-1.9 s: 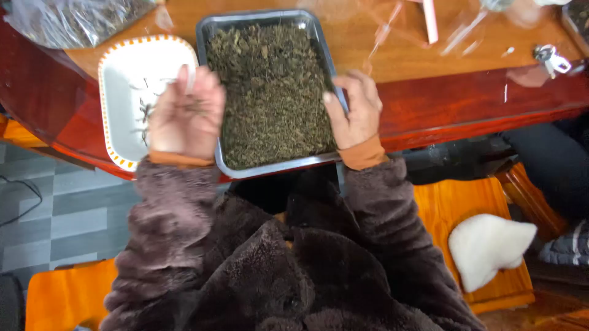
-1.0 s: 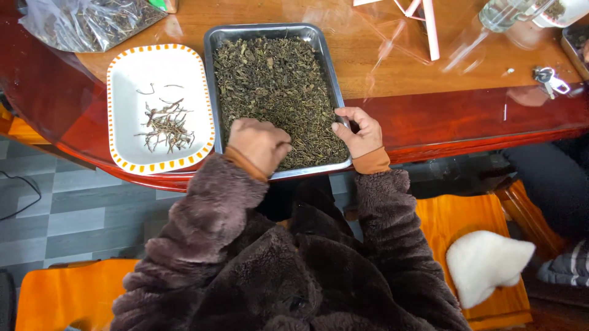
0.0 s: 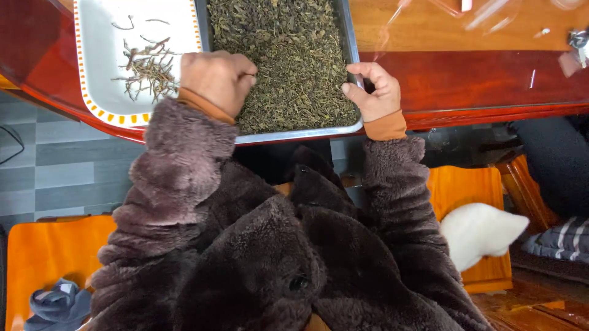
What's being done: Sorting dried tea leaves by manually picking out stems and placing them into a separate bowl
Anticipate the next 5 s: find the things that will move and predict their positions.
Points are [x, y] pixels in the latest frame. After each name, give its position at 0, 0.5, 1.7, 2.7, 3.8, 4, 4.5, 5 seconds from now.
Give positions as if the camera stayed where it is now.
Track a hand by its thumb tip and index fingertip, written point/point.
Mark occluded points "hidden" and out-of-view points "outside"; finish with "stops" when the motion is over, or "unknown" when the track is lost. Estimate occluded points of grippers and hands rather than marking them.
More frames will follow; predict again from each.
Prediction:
small bunch of tea stems: hidden hidden hidden hidden [266, 69] [261, 71] [249, 96] hidden
left hand: [258, 75]/[258, 73] [285, 101]/[282, 99] [292, 99]/[289, 101] [272, 89]/[273, 91] [268, 78]/[259, 76] [262, 77]/[270, 52] [262, 83]/[261, 66] [276, 72]/[270, 77]
right hand: [343, 84]/[349, 70] [343, 86]/[347, 70] [348, 84]/[347, 77] [330, 74]/[312, 67] [328, 73]/[323, 57] [312, 73]/[310, 81] [294, 98]/[298, 100] [326, 78]/[321, 71]

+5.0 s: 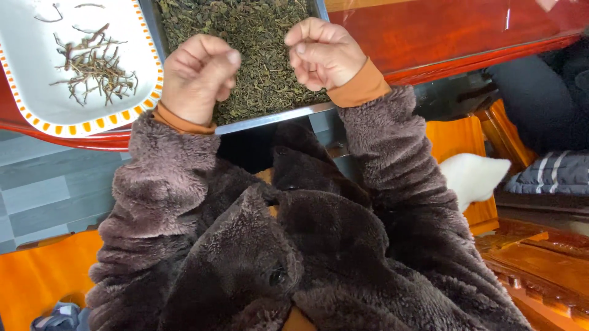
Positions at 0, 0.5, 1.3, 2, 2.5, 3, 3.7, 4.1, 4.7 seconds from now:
left hand: [238, 51]/[232, 57] [261, 89]/[261, 80] [207, 35]/[207, 43] [204, 43]/[200, 47] [198, 42]/[201, 28] [198, 43]/[200, 27] [197, 46]/[201, 31] [199, 46]/[202, 31] [259, 63]/[256, 44]
right hand: [295, 49]/[289, 42] [281, 65]/[281, 66] [291, 49]/[293, 45] [263, 69]/[271, 74] [322, 41]/[311, 46] [280, 80]/[291, 78] [287, 76]/[291, 77] [291, 61]/[299, 67] [267, 53]/[272, 59]

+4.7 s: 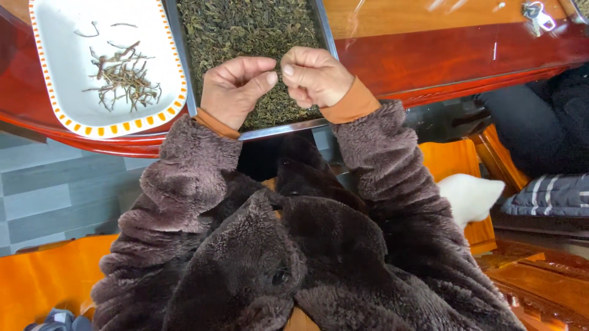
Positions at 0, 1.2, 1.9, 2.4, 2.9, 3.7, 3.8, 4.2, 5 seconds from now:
small bunch of tea stems: hidden [251, 77] [130, 73] [130, 73] [130, 73] hidden hidden hidden hidden
left hand: [276, 78]/[274, 62] [236, 51]/[244, 56] [94, 33]/outside [203, 87]/[190, 61] [250, 123]/[255, 115] [247, 122]/[252, 116] [248, 120]/[253, 115] [246, 121]/[253, 116] [246, 110]/[253, 108]
right hand: [283, 70]/[287, 76] [290, 70]/[249, 16] [334, 78]/[347, 58] [313, 92]/[339, 48] [339, 107]/[340, 63] [308, 88]/[308, 91] [310, 82]/[310, 80] [313, 64]/[321, 66] [293, 77]/[290, 83]

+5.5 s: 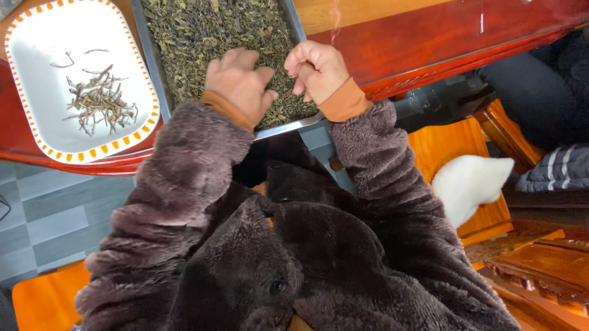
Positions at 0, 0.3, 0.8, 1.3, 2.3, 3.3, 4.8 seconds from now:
small bunch of tea stems: hidden [297, 80] [298, 61] hidden hidden hidden hidden
left hand: [276, 97]/[269, 79] [267, 98]/[266, 89] [228, 91]/[230, 87] [232, 103]/[232, 101] [229, 103]/[228, 91] [229, 103]/[230, 96] [227, 105]/[229, 98]
right hand: [304, 68]/[288, 71] [295, 68]/[282, 66] [292, 64]/[287, 62] [316, 80]/[310, 79] [298, 47]/[289, 52] [280, 71]/[292, 78] [283, 79]/[282, 84]

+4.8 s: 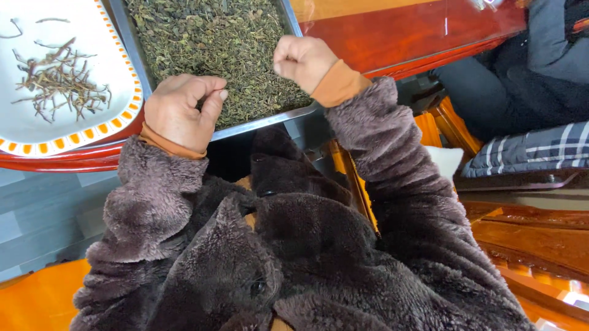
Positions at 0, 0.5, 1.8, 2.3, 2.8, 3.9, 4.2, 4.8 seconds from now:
left hand: [222, 90]/[224, 83] [224, 89]/[224, 83] [226, 93]/[228, 88] [190, 87]/[191, 98] [217, 86]/[219, 72] [224, 92]/[221, 82] [225, 93]/[224, 87] [94, 40]/[97, 46]
right hand: [276, 65]/[276, 71] [275, 59]/[270, 63] outside/[254, 4] outside/[29, 1] outside [305, 44]/[297, 32] stops

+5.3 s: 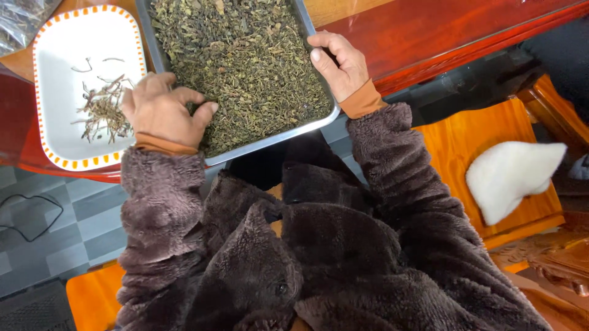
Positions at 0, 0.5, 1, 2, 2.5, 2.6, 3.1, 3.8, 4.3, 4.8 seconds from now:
white bowl with orange-striped rim: [94, 88] [94, 88] [94, 88] [94, 88] [94, 88] [94, 88] [96, 88] [92, 104] stops
left hand: [216, 104]/[201, 99] [172, 71]/[170, 76] [227, 90]/[228, 86] [216, 89]/[216, 87] [105, 86]/[104, 85] [86, 100]/[62, 83] [127, 162]/[106, 149] [221, 126]/[215, 121] [184, 93]/[184, 103] [220, 116]/[222, 116]

